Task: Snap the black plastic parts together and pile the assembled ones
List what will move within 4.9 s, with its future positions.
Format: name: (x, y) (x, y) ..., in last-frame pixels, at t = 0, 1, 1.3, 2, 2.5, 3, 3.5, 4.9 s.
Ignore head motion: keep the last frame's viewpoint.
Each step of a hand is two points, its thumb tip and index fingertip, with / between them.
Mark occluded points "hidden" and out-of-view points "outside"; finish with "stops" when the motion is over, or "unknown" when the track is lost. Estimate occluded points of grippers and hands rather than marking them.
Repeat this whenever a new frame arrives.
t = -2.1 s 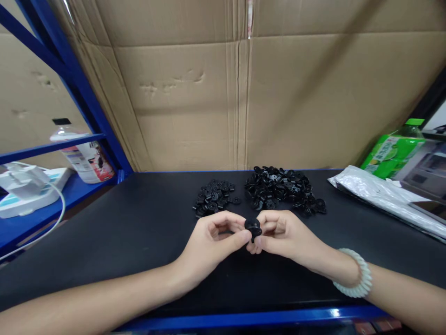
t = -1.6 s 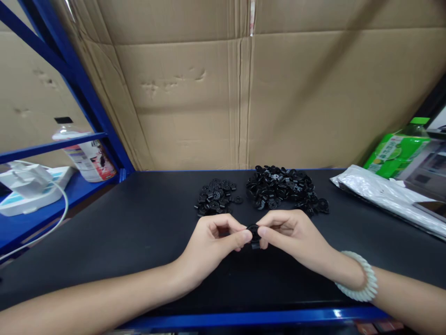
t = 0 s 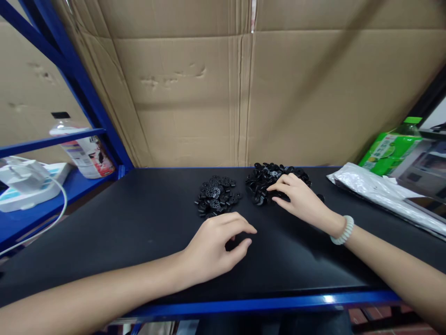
black plastic snap part: (269, 194) (257, 223) (254, 228) (255, 232) (254, 234) (214, 190) hidden hidden
left hand: (248, 243)/(258, 237) (258, 239)/(254, 223) (252, 224)/(247, 232) (254, 228)/(247, 233) (254, 228)/(249, 234) (219, 190)/(222, 187) (237, 218)/(242, 200) (256, 224)/(252, 245)
right hand: (274, 196)/(267, 191) (253, 246)/(260, 237) (255, 230)/(258, 234) (258, 226)/(268, 240) (258, 227)/(268, 240) (258, 214)/(251, 223) (259, 212)/(254, 224) (269, 258)/(247, 259)

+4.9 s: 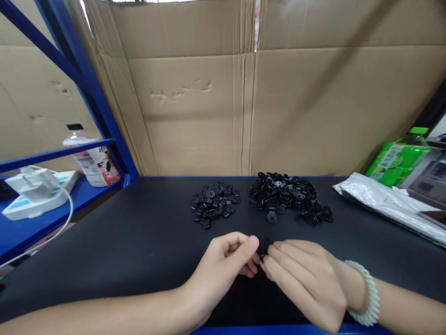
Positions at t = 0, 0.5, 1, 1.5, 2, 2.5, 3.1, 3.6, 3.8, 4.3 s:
black plastic snap part: (263, 248) (262, 256) (255, 245) (223, 205) hidden hidden hidden hidden hidden hidden
black plastic snap part: (272, 217) (272, 217) (272, 217) (272, 217) (264, 224) (257, 237) (259, 245) (222, 205) hidden hidden
black plastic snap part: hidden hidden hidden hidden hidden hidden hidden hidden (255, 206) (252, 223)
left hand: (263, 239)/(259, 262) (257, 245)/(258, 272) (253, 234)/(255, 243) (223, 206)/(230, 199) (258, 252)/(254, 226) (257, 239)/(252, 232) (261, 245)/(255, 240) (226, 208)/(232, 197) (245, 238)/(256, 228) (255, 235)/(252, 221)
right hand: (278, 278)/(255, 278) (261, 246)/(270, 262) (261, 239)/(263, 256) (278, 209)/(274, 204) (267, 227)/(274, 226) (257, 256)/(262, 250) (259, 241)/(261, 249) (264, 227)/(252, 222) (264, 221)/(251, 213) (263, 229)/(266, 225)

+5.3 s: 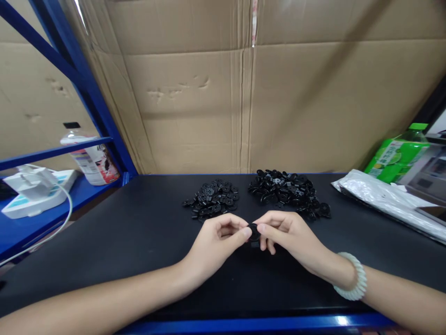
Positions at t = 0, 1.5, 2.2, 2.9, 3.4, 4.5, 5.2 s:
black plastic snap part: (254, 234) (216, 197) hidden hidden hidden hidden hidden
black plastic snap part: hidden hidden (269, 197) (257, 211) (252, 228) (253, 237) hidden
left hand: (253, 233)/(250, 231) (221, 197)/(225, 194) (247, 240)/(260, 234) (257, 235)/(255, 221) (251, 226)/(249, 232) (252, 233)/(255, 237) (240, 231)/(252, 220)
right hand: (254, 227)/(251, 232) (253, 239)/(246, 241) (278, 199)/(272, 198) (265, 210)/(267, 215) (256, 230)/(263, 235) (254, 232)/(257, 239) (280, 215)/(274, 213)

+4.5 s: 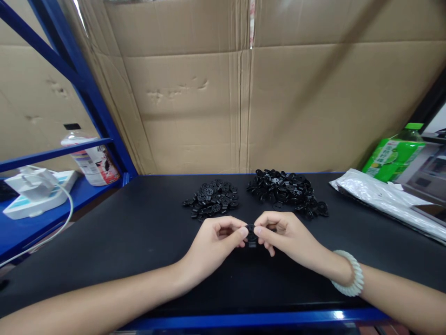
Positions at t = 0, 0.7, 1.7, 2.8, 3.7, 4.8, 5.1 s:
black plastic snap part: hidden (277, 206) (253, 228) (254, 243) (218, 194) hidden hidden
black plastic snap part: hidden hidden hidden hidden hidden (257, 220) (255, 234)
left hand: (250, 232)/(253, 235) (238, 230)/(250, 219) (254, 236)/(241, 227) (253, 234)/(256, 244) (219, 197)/(223, 189) (256, 241)/(254, 218) (252, 232)/(249, 239)
right hand: (252, 230)/(255, 238) (278, 214)/(272, 212) (254, 232)/(262, 224) (252, 237)/(259, 242) (299, 195)/(294, 195) (263, 232)/(267, 226) (255, 239)/(262, 241)

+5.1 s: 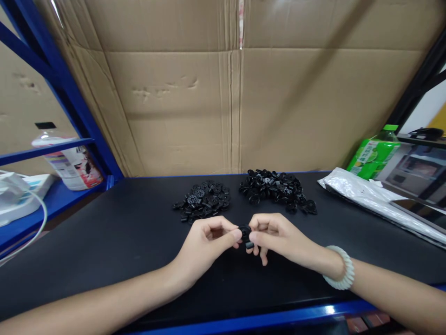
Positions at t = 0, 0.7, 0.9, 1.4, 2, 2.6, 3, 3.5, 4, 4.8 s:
black plastic snap part: (246, 235) (238, 228) (203, 198) hidden hidden hidden hidden hidden hidden hidden
black plastic snap part: hidden hidden hidden hidden (254, 204) (265, 200) (255, 215) (247, 245) (247, 243) (245, 241)
left hand: (243, 234)/(241, 241) (232, 222)/(232, 228) (205, 195)/(207, 197) (232, 235)/(242, 228) (239, 250)/(252, 241) (236, 244)/(250, 235) (245, 246)/(245, 219) (252, 247)/(244, 243) (249, 239)/(245, 242) (247, 237)/(244, 239)
right hand: (246, 241)/(253, 242) (246, 234)/(246, 240) (251, 228)/(248, 236) (273, 199)/(265, 193) (262, 208)/(261, 211) (270, 193)/(265, 195) (258, 210)/(254, 207) (247, 231)/(248, 239) (245, 236)/(252, 246) (245, 235)/(252, 245)

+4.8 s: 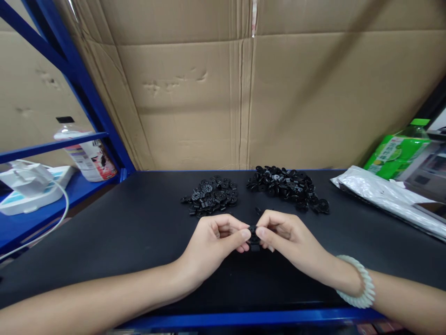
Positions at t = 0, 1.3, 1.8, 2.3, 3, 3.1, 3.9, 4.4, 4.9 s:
black plastic snap part: (259, 211) (259, 211) (255, 232) (256, 234) (255, 239) (255, 238) (240, 213) (212, 190) hidden
left hand: (256, 233)/(252, 235) (229, 209)/(237, 204) (251, 231)/(250, 223) (255, 233)/(258, 220) (253, 234)/(253, 226) (253, 234)/(253, 225) (235, 208)/(238, 203) (214, 189)/(219, 186) (237, 220)/(247, 219)
right hand: (255, 231)/(261, 241) (263, 212)/(264, 203) (253, 239)/(254, 229) (252, 235)/(259, 226) (253, 228)/(261, 244) (253, 227)/(261, 244) (259, 219)/(261, 235) (282, 200)/(283, 206) (303, 206)/(298, 203)

